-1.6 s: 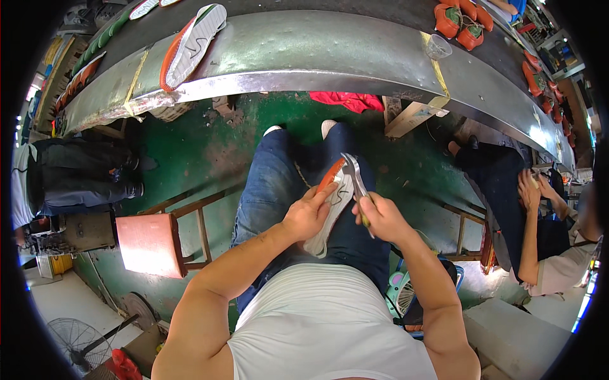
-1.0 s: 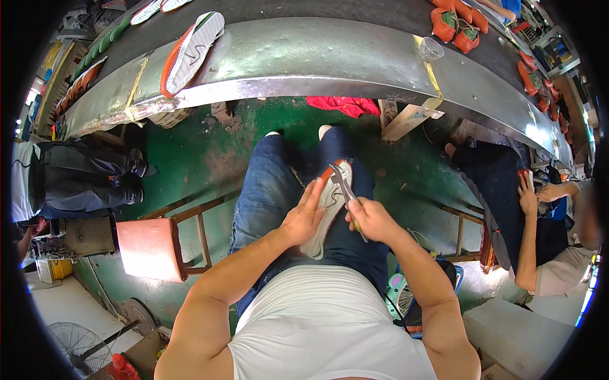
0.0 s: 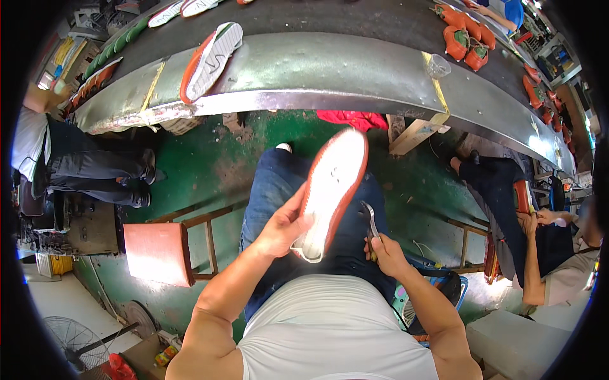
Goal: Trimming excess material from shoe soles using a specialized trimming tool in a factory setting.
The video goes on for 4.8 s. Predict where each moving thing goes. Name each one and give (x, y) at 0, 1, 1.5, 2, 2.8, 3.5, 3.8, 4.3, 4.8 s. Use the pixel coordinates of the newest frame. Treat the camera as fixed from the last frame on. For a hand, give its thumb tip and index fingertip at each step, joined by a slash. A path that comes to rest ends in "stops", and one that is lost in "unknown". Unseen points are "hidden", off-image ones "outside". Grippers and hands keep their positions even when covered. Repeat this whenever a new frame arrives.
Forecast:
orange shoe on green last: (332, 193) (324, 105) (336, 95) (316, 101) (314, 82) (345, 4) (354, 9) stops
metal lasting pliers: (372, 228) (353, 244) stops
orange shoe on green last: (210, 63) (210, 63) (210, 63) (210, 63) (210, 63) (210, 63) (210, 63) (212, 87) (301, 202)
left hand: (312, 217)/(315, 182) (292, 98)/(307, 85) (348, 60)/(357, 88) (293, 91)/(313, 90) (297, 77)/(317, 78) outside/(314, 10) (294, 11)/outside (234, 56)/(228, 41) (301, 186)/(293, 151)
right hand: (372, 237)/(368, 244) (327, 160)/(354, 97) (333, 137)/(364, 96) (328, 154)/(344, 114) (367, 111)/(376, 92) (389, 99)/(402, 84) (389, 100)/(401, 85) (361, 212)/(368, 195) (373, 257)/(367, 243)

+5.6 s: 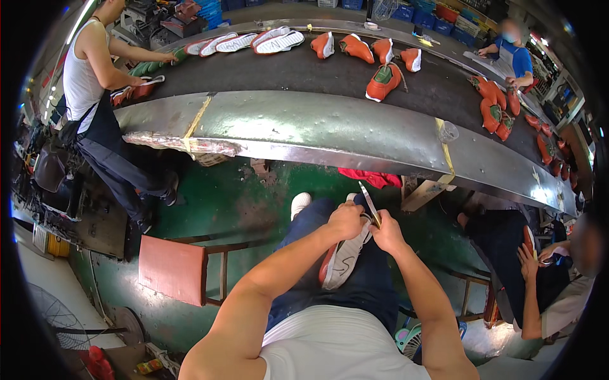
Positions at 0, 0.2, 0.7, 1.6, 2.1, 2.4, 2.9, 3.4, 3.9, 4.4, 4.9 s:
metal lasting pliers: (371, 206) (369, 206) (382, 248) (347, 247) (373, 266) (362, 241) (368, 223) (396, 224) (396, 224) (389, 220) (390, 255)
orange shoe on green last: (344, 253) (345, 251) (342, 246) (326, 247) (331, 247) (341, 265) (348, 257) (361, 261) (361, 265) (354, 248) (354, 260)
left hand: (365, 219)/(362, 210) (364, 221)/(354, 218) (354, 216)/(355, 209) (325, 225)/(327, 210) (330, 242)/(329, 218) (339, 286)/(338, 246) (336, 271)/(335, 237) (329, 241)/(329, 226) (343, 229)/(342, 230) (348, 244)/(342, 233) (345, 271)/(351, 252)
right hand: (369, 227)/(376, 215) (369, 225)/(375, 214) (383, 255)/(382, 252) (346, 255)/(347, 245) (365, 272)/(363, 256) (353, 252)/(352, 241) (358, 239)/(360, 231) (388, 247)/(380, 231) (386, 254)/(378, 236) (370, 228)/(373, 227) (382, 272)/(385, 267)

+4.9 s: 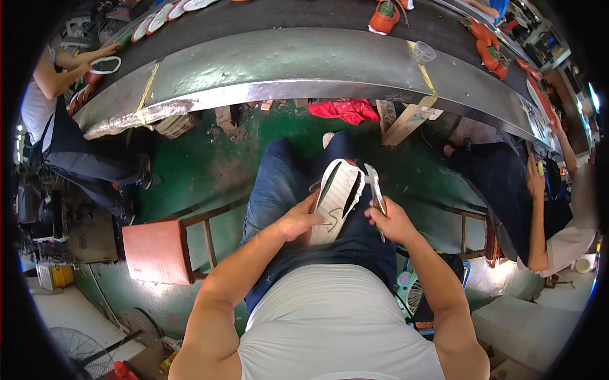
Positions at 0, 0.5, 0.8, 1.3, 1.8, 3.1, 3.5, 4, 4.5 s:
metal lasting pliers: (377, 193) (349, 217) (343, 219) (362, 204) (354, 187) (385, 196) (379, 197) (357, 209) (363, 208)
orange shoe on green last: (335, 201) (337, 203) (330, 199) (340, 196) (336, 198) (338, 180) (330, 204) (332, 206) (341, 204)
left hand: (326, 215)/(331, 194) (321, 198)/(330, 191) (307, 191)/(313, 193) (330, 204)/(332, 180) (331, 212)/(336, 187) (342, 176)/(329, 139) (328, 205)/(323, 179) (318, 199)/(315, 191) (335, 202)/(324, 207)
right hand: (369, 212)/(371, 205) (364, 231)/(365, 221) (352, 237)/(353, 225) (369, 216)/(370, 206) (357, 197)/(366, 196) (378, 214)/(376, 208) (378, 215)/(379, 207) (362, 225)/(367, 220) (368, 221)/(373, 223)

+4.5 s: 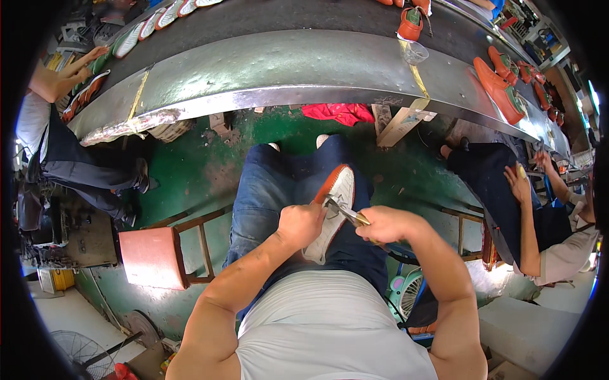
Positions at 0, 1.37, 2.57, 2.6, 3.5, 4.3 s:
metal lasting pliers: (352, 216) (347, 186) (339, 248) (340, 250) (347, 226) (333, 33)
orange shoe on green last: (330, 212) (327, 214) (325, 211) (325, 213) (325, 210) (205, 20)
left hand: (323, 210)/(313, 215) (335, 199)/(325, 190) (327, 218)/(314, 190) (326, 219)/(311, 190) (313, 236)/(302, 205) (211, 20)/(204, 13)
right hand: (356, 229)/(362, 231) (351, 202)/(362, 209) (353, 259)/(358, 253) (353, 259)/(358, 253) (353, 240)/(358, 241) (340, 41)/(350, 37)

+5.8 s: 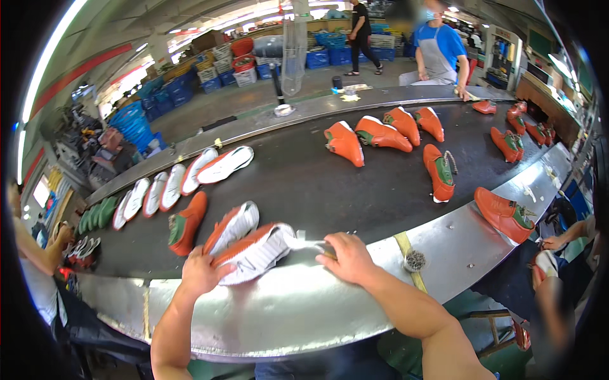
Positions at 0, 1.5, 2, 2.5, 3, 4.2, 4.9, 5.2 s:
metal lasting pliers: (315, 245) outside outside outside outside outside outside outside
orange shoe with white underside: (254, 255) outside outside outside outside outside stops
orange shoe with white underside: (231, 229) (198, 317) stops
left hand: (234, 266)/(214, 264) outside/(239, 354) outside outside outside outside/(309, 377) outside outside/(308, 376)
right hand: (320, 258)/(328, 240) outside outside outside outside outside outside outside

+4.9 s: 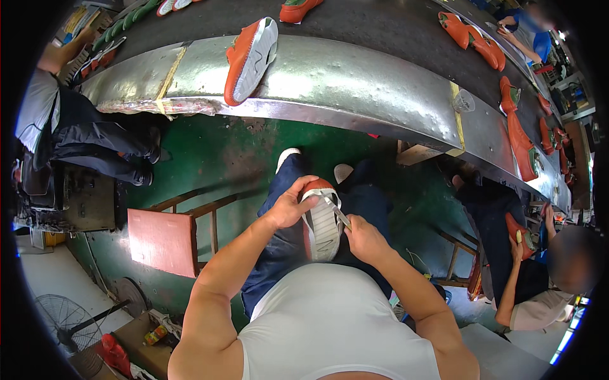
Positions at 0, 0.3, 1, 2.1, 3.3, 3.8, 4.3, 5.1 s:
metal lasting pliers: (341, 216) (348, 215) (356, 184) (367, 219) (357, 247) (376, 231) (368, 215) (378, 229)
orange shoe with white underside: (322, 220) (323, 220) (330, 219) (339, 225) (349, 221) (353, 221) (347, 223) (355, 219)
left hand: (318, 199)/(319, 180) (320, 191)/(319, 177) (317, 213)/(307, 191) (327, 223)/(330, 212) (327, 217)/(327, 213) (343, 234)/(352, 213) (335, 235)/(331, 212) (332, 247)/(335, 209)
right hand: (345, 228)/(348, 220) (351, 231)/(356, 226) (344, 207)/(345, 195) (358, 238)/(365, 227) (364, 260)/(366, 251) (380, 246)/(385, 245) (369, 227)/(378, 226) (378, 241)/(375, 243)

